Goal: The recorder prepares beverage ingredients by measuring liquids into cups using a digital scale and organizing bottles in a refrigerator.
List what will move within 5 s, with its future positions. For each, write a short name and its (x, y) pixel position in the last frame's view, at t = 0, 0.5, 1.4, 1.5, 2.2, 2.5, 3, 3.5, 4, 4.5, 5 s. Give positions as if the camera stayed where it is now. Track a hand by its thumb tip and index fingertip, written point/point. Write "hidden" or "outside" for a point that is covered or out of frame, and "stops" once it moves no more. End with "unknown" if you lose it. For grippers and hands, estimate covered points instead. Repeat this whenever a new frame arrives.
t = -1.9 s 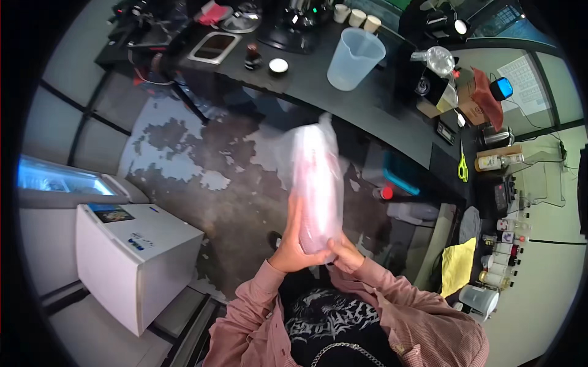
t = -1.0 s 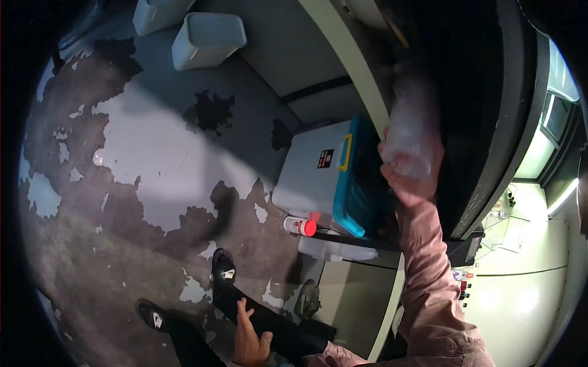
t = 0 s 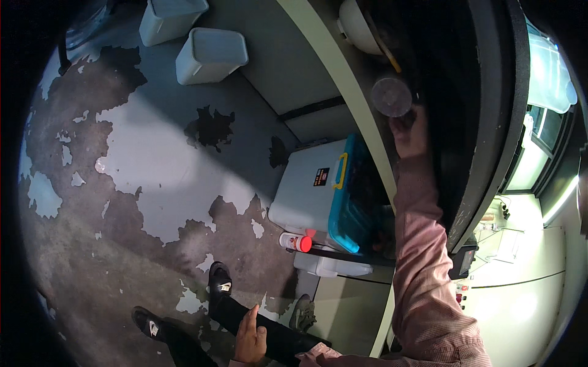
white plastic-wrapped sleeve of cups: (390, 96) (393, 115) hidden hidden hidden hidden hidden hidden hidden hidden hidden
clear plastic sleeve of stacked cups: hidden hidden hidden hidden (380, 42) (383, 57) (390, 173) outside hidden (556, 206) (563, 187)
left hand: (262, 326)/(256, 308) (264, 329)/(259, 311) (263, 319)/(258, 303) (264, 318)/(259, 302) (264, 320)/(260, 304) (267, 322)/(259, 306) (270, 327)/(266, 306) outside unknown
right hand: (415, 101)/(405, 98) (395, 120)/(407, 103) (396, 64)/(390, 58) (400, 56)/(388, 49) (394, 37)/(406, 38) (397, 54)/(400, 50) (412, 232)/(419, 222) outside unknown

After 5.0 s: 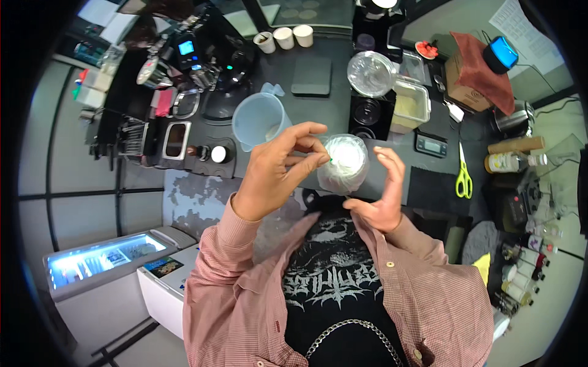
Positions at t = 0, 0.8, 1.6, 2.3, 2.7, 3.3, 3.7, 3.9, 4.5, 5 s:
clear plastic sleeve of stacked cups: (343, 163) (341, 163) (343, 164) (341, 169) (336, 162) (336, 157) (334, 154) (336, 150) (337, 153) (331, 153)
left hand: (317, 158)/(320, 128) (317, 166)/(329, 157) (312, 157)/(320, 150) (322, 164)/(325, 156) (314, 151)/(316, 141) (322, 159)/(327, 147) (291, 115)/(297, 106) (321, 166)/(319, 147) (327, 170)/(325, 157) (259, 139)/(252, 108)
right hand: (343, 194)/(384, 149) (352, 176)/(357, 161) (355, 170)/(361, 159) (345, 178)/(345, 164) (345, 174)/(345, 162) (341, 174)/(340, 158) (348, 167)/(352, 153) (343, 170)/(346, 151) (345, 167)/(351, 149) (338, 181)/(341, 161)

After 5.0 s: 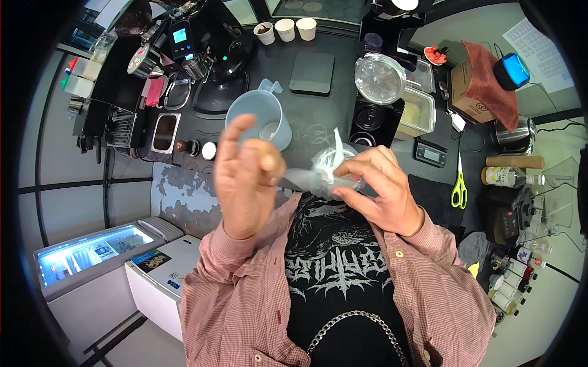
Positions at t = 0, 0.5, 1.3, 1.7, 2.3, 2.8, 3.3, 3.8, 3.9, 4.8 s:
clear plastic sleeve of stacked cups: (334, 171) (340, 177) (350, 179) (351, 178) (347, 191) (346, 186) (344, 179) (323, 173) (323, 172) (328, 161)
translucent plastic cup with red logo: (372, 43) (372, 43) (372, 43) (372, 43) hidden hidden (404, 28) (489, 195) (481, 201) (481, 198)
left hand: (254, 156)/(247, 116) (312, 174)/(314, 161) (294, 173)/(305, 162) (318, 229)/(291, 120) (342, 192)/(330, 147) (348, 205)/(331, 142) (345, 209)/(338, 146) (339, 212)/(284, 141) (338, 206)/(294, 142) (348, 188)/(321, 159)
right hand: (339, 197)/(343, 178) (364, 198)/(367, 187) (381, 204)/(380, 195) (399, 51)/(389, 45) (388, 59)/(382, 52) (371, 49)/(365, 35) (422, 53)/(421, 22) (475, 194)/(490, 193) (468, 198)/(483, 200) (363, 191)/(361, 154)

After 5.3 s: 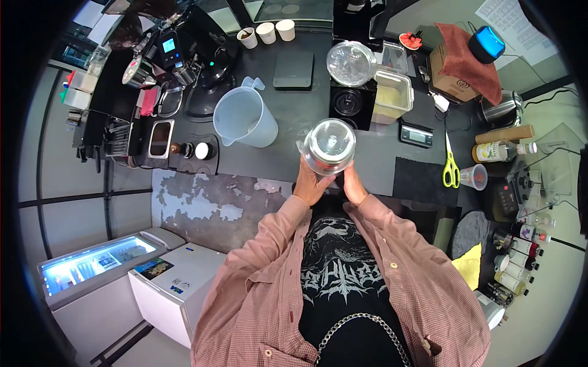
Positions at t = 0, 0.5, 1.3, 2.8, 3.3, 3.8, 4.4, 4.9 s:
clear plastic sleeve of stacked cups: (329, 147) (353, 151) (335, 185) (373, 173) (368, 143) (392, 104) (387, 35) (374, 22)
left hand: (336, 180)/(308, 145) (296, 141)/(313, 144) (309, 161)/(326, 167) (344, 320)/(357, 255) (387, 218)/(364, 155) (353, 95)/(390, 98) (351, 28)/(404, 25) (357, 29)/(397, 18)
right hand: (355, 161)/(347, 142) (375, 144)/(359, 146) (347, 166)/(329, 169) (415, 268)/(401, 146) (391, 226)/(398, 174) (446, 158)/(422, 119) (415, 15)/(391, 10) outside

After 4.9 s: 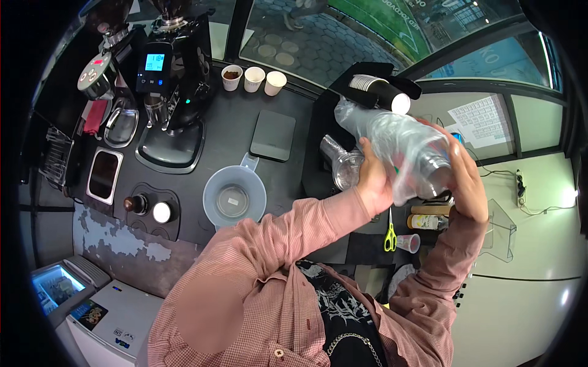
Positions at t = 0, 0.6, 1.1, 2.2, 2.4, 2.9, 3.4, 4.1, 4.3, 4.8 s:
clear plastic sleeve of stacked cups: (397, 147) (388, 139) (390, 139) (368, 144) (367, 134) (367, 130) (395, 139) (372, 127) (360, 125) (373, 129)
left hand: (369, 135)/(406, 135) (382, 126)/(409, 132) (348, 107)/(334, 99) (341, 99)/(339, 114) (351, 102)/(339, 109) (358, 126)/(342, 116) (369, 128)/(357, 114) (355, 98)/(358, 106) (348, 99)/(350, 106) (352, 110)/(356, 107)
right hand: (455, 149)/(435, 130) (403, 162)/(423, 132) (406, 168)/(426, 141) (387, 162)/(398, 138) (375, 145)/(385, 134) (378, 139)/(382, 134) (412, 153)/(418, 142) (398, 127)/(388, 125) (380, 121)/(371, 125) (398, 141)/(394, 133)

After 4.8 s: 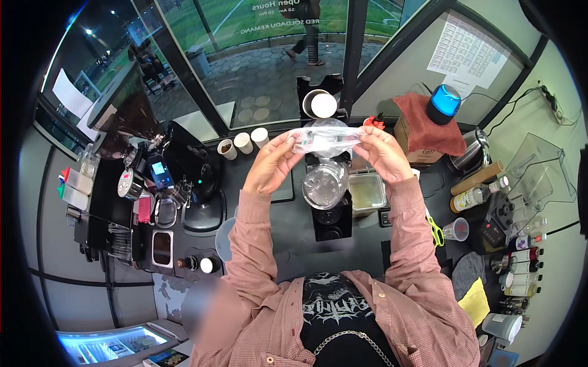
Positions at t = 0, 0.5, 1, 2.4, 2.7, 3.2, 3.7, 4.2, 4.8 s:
clear plastic sleeve of stacked cups: (326, 140) (328, 138) (329, 137) (326, 136) (332, 137) (344, 140) (334, 136) stops
clear plastic cup with red logo: hidden hidden hidden (334, 135) (359, 141) (432, 175) (427, 219) (429, 201) (414, 186)
clear plastic cup with red logo: hidden hidden hidden (338, 134) (367, 141) (452, 158) (325, 133) (354, 270) (376, 240)
left hand: (291, 137)/(302, 131) (307, 136)/(299, 130) (314, 153)/(311, 144) (319, 159)/(304, 127) (316, 160)/(297, 128) (341, 159)/(338, 122) (336, 146)/(294, 105) (363, 295)/(339, 252) (388, 260)/(373, 230)
right hand: (363, 135)/(357, 130) (352, 125)/(356, 123) (336, 153)/(339, 151) (324, 145)/(343, 115) (348, 150)/(365, 114) (420, 186)/(443, 158) (414, 231)/(431, 215) (416, 221)/(427, 191) (403, 196)/(416, 184)

